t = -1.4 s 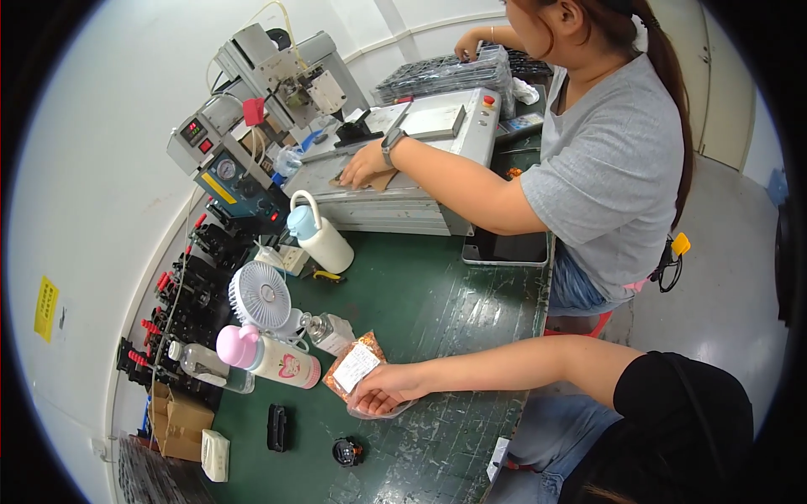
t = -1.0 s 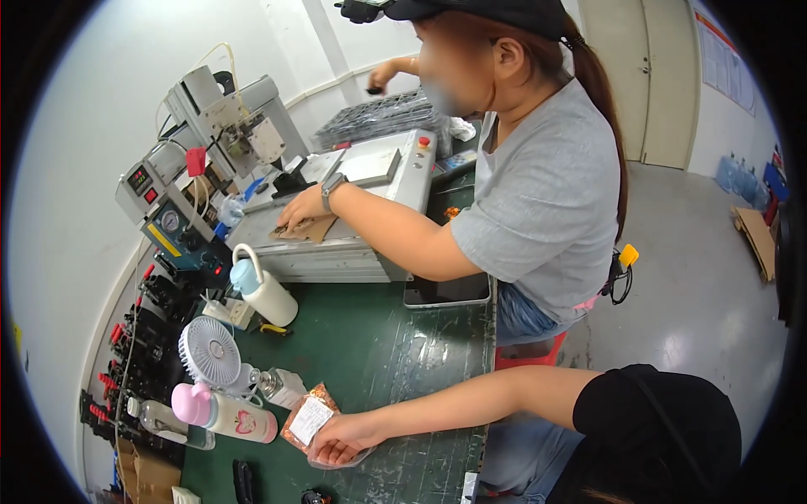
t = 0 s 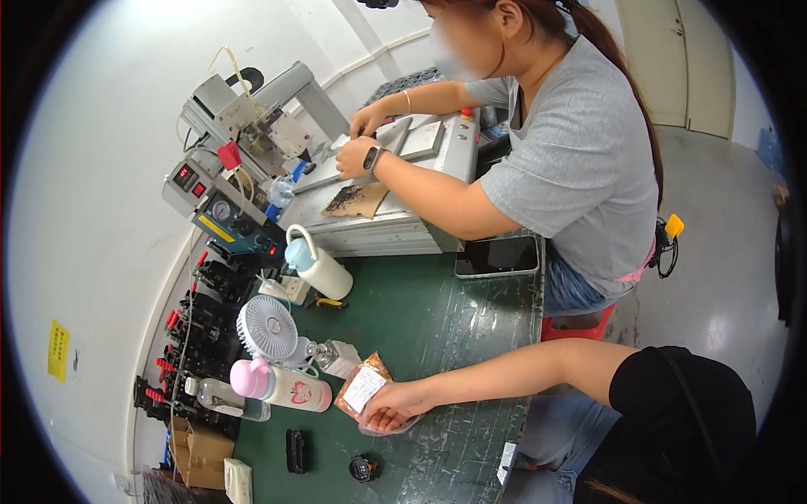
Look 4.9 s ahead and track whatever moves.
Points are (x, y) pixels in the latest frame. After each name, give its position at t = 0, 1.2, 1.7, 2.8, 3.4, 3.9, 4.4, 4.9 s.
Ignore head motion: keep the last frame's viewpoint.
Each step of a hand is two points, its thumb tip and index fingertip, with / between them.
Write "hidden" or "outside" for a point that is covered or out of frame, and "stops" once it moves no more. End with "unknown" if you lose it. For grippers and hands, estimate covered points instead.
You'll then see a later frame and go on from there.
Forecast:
black round watch case: hidden hidden hidden (468, 335) (466, 332) (464, 329) (372, 450) (378, 452)
right hand: (365, 417)/(365, 425) (388, 432)/(379, 422) (392, 432)/(385, 423) (385, 429)/(379, 423) (370, 430)/(366, 425) (368, 432)/(361, 427) (368, 420)/(367, 418) (381, 440)/(377, 438)

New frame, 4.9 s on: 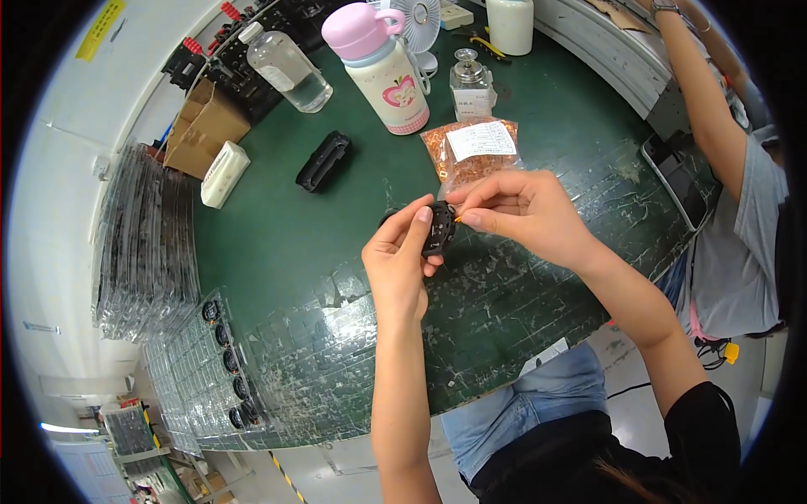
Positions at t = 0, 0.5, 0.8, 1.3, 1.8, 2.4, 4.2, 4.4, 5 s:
black round watch case: (438, 228) (438, 230) (439, 229) (437, 231) (437, 234) (437, 239) (454, 239) (465, 240) (389, 226)
left hand: (425, 207)/(429, 198) (424, 210)/(427, 201) (425, 210)/(428, 201) (421, 210)/(424, 201) (420, 211)/(422, 196) (425, 217)/(422, 200) (419, 215)/(439, 201) (457, 236)/(450, 204) (373, 251)/(376, 234)
right hand: (473, 217)/(468, 211) (474, 226)/(466, 217) (475, 226)/(467, 218) (471, 228)/(465, 219) (471, 239)/(470, 227) (470, 251)/(476, 221) (469, 234)/(465, 202) (473, 225)/(469, 205) (598, 131)/(608, 128)

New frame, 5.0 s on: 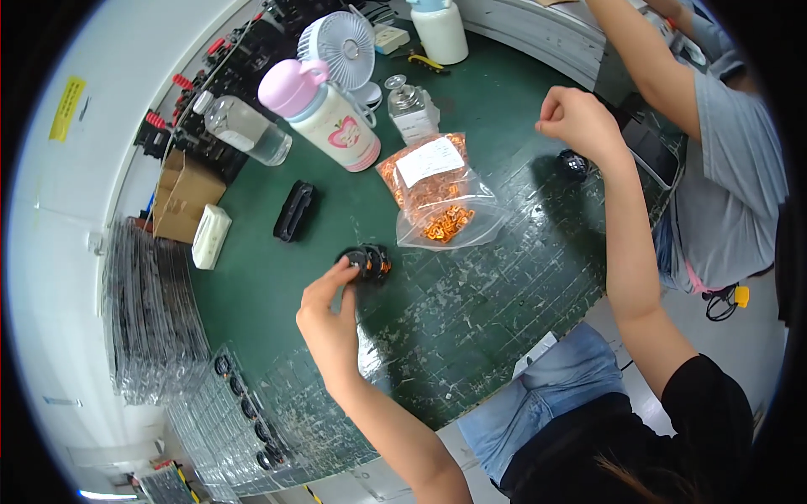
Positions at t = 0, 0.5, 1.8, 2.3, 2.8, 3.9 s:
black round watch case: (354, 263) (362, 261) (365, 246) stops
black round watch case: (574, 165) hidden (370, 257) (400, 259) (414, 264) (416, 265)
left hand: (352, 286)/(351, 271) (380, 284)/(342, 239) (345, 249)/(346, 239) (380, 246)/(387, 227) (397, 246)/(398, 232) (400, 247)/(396, 233)
right hand: (546, 118)/(556, 111) (562, 163)/(559, 143) (448, 235)/(438, 222) (448, 229)/(440, 220) (441, 256)/(435, 245) (444, 258)/(438, 248)

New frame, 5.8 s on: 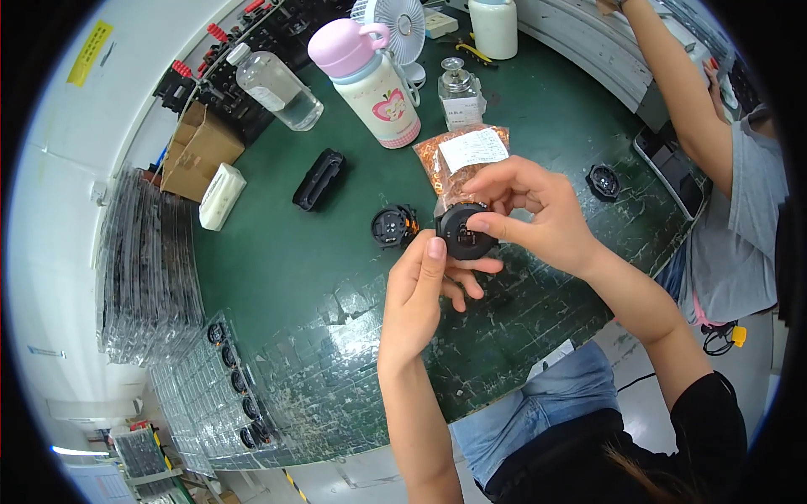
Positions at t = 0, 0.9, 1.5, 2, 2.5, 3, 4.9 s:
black round watch case: (467, 232) (390, 213) (392, 222) stops
black round watch case: (603, 183) (603, 183) (603, 183) (586, 172) (569, 162) (461, 218) (422, 233)
left hand: (424, 228)/(467, 239) (369, 235)/(385, 229) (386, 244)/(373, 219) (383, 236)/(365, 213) (398, 239)/(389, 213) (478, 237)/(438, 210) (416, 235)/(411, 205)
right hand: (477, 226)/(472, 196) (561, 122)/(567, 109) (591, 181)/(585, 153) (583, 170)/(572, 145) (575, 168)/(561, 145) (485, 240)/(478, 208) (494, 210)/(485, 200)

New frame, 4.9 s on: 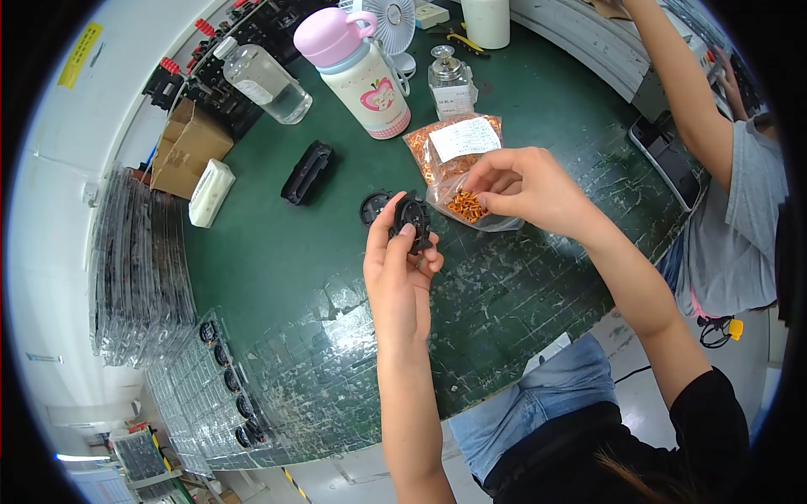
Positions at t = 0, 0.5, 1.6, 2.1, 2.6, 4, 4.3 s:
black round watch case: (412, 224) (433, 237) (440, 241) (438, 243) (434, 246) (454, 260) (463, 246)
left hand: (407, 227)/(401, 196) (418, 219)/(424, 201) (430, 217)/(429, 201) (427, 219)/(426, 202) (426, 221)/(421, 201) (432, 230)/(478, 244) (422, 231)/(433, 206)
right hand: (487, 201)/(477, 190) (476, 230)/(463, 218) (480, 254)/(503, 232) (476, 256)/(502, 236) (473, 254)/(506, 233) (466, 258)/(456, 234) (471, 221)/(464, 208)

